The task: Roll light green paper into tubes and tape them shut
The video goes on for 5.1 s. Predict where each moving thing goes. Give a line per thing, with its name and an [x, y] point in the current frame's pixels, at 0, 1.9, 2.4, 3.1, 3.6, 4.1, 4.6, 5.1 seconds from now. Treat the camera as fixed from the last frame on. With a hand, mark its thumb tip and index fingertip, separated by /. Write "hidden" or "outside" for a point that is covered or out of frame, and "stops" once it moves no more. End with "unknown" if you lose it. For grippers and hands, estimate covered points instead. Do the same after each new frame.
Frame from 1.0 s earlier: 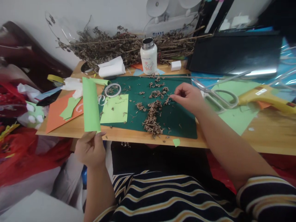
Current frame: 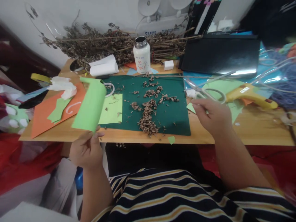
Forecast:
light green paper being rolled: hidden hidden [135, 113] [164, 125] [164, 130] [160, 140] [159, 143] [158, 147]
right hand: [195, 104]/[189, 102] [211, 119]/[210, 118] [181, 129]/[184, 139] [173, 123]/[160, 118] [169, 128]/[161, 123] [164, 140]/[156, 124] [166, 149]/[163, 127] [171, 159]/[158, 137]

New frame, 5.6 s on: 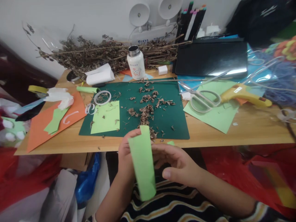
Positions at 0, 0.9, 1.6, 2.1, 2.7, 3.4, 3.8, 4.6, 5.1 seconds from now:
light green paper being rolled: [143, 163] [144, 153] [149, 148] [153, 144] [147, 148] [144, 148] stops
left hand: [144, 139]/[143, 135] [132, 139]/[132, 135] [137, 144]/[142, 143] [149, 148]/[153, 139] [139, 137]/[144, 131] [133, 136]/[142, 137] [132, 138]/[141, 134] [134, 135]/[143, 136] [137, 132]/[143, 137]
right hand: [162, 176]/[147, 147] [159, 166]/[144, 144] [149, 155]/[144, 138] [152, 152]/[146, 136] [147, 155]/[141, 140] [148, 153]/[144, 140] [146, 150]/[145, 139] [145, 155]/[146, 140] [150, 157]/[145, 140]

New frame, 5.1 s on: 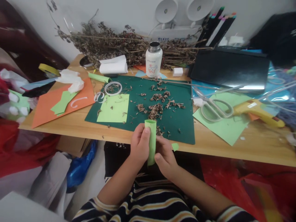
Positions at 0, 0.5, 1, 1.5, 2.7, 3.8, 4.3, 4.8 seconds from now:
light green paper being rolled: [151, 142] [154, 139] [148, 150] [158, 127] [148, 155] [155, 189] [157, 172] [160, 173]
left hand: [148, 127]/[151, 133] [155, 137]/[148, 144] [147, 134]/[151, 137] [133, 133]/[133, 127] [144, 131]/[139, 127] [157, 147]/[153, 156] [156, 142]/[153, 150] [155, 140]/[153, 151]
right hand: [158, 154]/[155, 136] [163, 135]/[163, 134] [164, 132]/[167, 140] [182, 122]/[181, 129] [164, 133]/[161, 133] [165, 156]/[166, 152] [157, 146]/[161, 144] [155, 144]/[160, 144]

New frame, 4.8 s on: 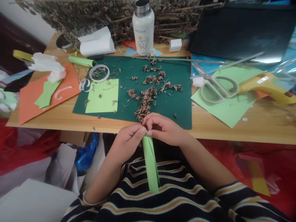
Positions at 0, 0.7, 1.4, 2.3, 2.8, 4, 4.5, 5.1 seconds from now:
light green paper being rolled: [151, 162] [156, 158] [155, 145] [150, 131] [145, 137] [139, 143] [138, 144] [136, 143]
left hand: [145, 129]/[144, 140] [146, 135]/[146, 141] [144, 131]/[151, 136] [139, 125]/[138, 129] [134, 133]/[127, 123] [138, 147]/[139, 139] [136, 146]/[137, 143] [137, 153]/[134, 139]
right hand: [145, 133]/[151, 133] [148, 132]/[154, 133] [147, 130]/[150, 123] [156, 142]/[149, 131] [160, 146]/[155, 141] [154, 144]/[152, 138] [152, 145]/[152, 141] [154, 137]/[151, 141]

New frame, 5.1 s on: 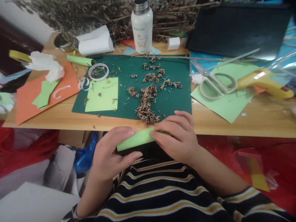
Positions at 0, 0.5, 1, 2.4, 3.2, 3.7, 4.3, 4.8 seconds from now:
light green paper being rolled: [138, 139] [140, 137] [149, 125] [161, 151] [160, 134] [161, 139] [164, 141] [163, 159]
left hand: [139, 149]/[136, 135] [139, 143]/[139, 135] [137, 136]/[136, 128] [159, 143]/[158, 132] [153, 138]/[154, 128] [153, 137]/[160, 126] [155, 139]/[165, 127] [155, 129]/[181, 148]
right hand: [156, 132]/[153, 136] [151, 135]/[149, 133] [167, 123]/[172, 112] [164, 135]/[164, 138] [164, 136]/[157, 128] [172, 135]/[173, 123] [169, 128]/[179, 139] [170, 138]/[170, 147]

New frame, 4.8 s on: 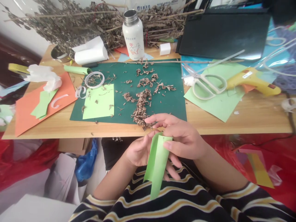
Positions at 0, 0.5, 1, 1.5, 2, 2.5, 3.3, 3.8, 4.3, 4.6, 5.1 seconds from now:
light green paper being rolled: [157, 163] [158, 155] [156, 152] [153, 154] [153, 154] [156, 155] [155, 156] [154, 160] [153, 156] [153, 158] [147, 143]
left hand: [148, 135]/[174, 151] [151, 141]/[167, 147] [149, 137]/[165, 142] [145, 140]/[159, 139] [146, 144]/[158, 139] [149, 138]/[160, 139] [156, 147]/[165, 147] [152, 145]/[160, 143] [149, 143]/[162, 134] [148, 139]/[161, 141] [141, 131]/[150, 130]
right hand: [163, 142]/[164, 151] [160, 145]/[168, 156] [159, 138]/[168, 153] [153, 140]/[162, 152] [151, 143]/[159, 150] [154, 139]/[160, 148] [157, 143]/[160, 150] [157, 143]/[160, 150] [156, 144]/[156, 147] [157, 139]/[158, 144] [150, 150]/[147, 120]

